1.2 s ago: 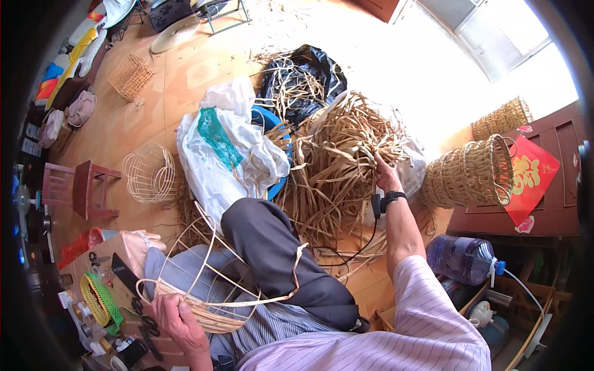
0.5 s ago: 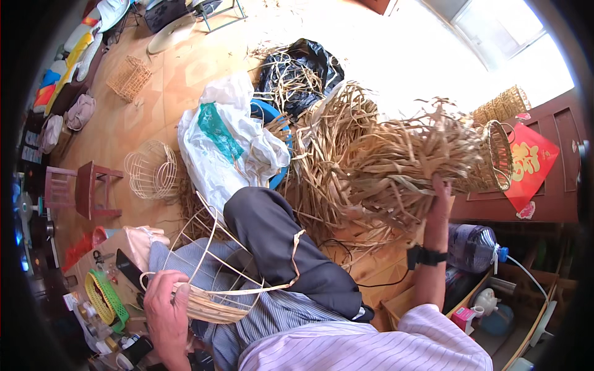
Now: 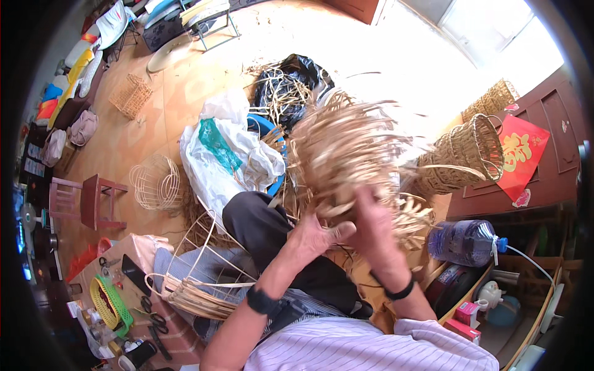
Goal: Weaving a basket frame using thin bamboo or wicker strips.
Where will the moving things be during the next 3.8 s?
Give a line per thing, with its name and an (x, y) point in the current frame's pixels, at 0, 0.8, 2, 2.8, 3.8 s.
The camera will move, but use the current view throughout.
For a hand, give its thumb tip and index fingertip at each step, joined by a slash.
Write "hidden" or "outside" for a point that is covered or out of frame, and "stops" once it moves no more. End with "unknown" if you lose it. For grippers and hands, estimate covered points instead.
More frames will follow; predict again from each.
bundle of dried straw strips: (351, 162) (299, 176) (307, 167) (315, 165) (300, 163)
left hand: (356, 228)/(343, 200) (292, 195)/(299, 193) (320, 203)/(319, 180) (322, 187)/(329, 194) (323, 196)/(314, 184)
right hand: (342, 217)/(351, 196) (327, 229)/(325, 215) (362, 195)/(359, 190) (370, 206)/(369, 205) (316, 232)/(315, 225)

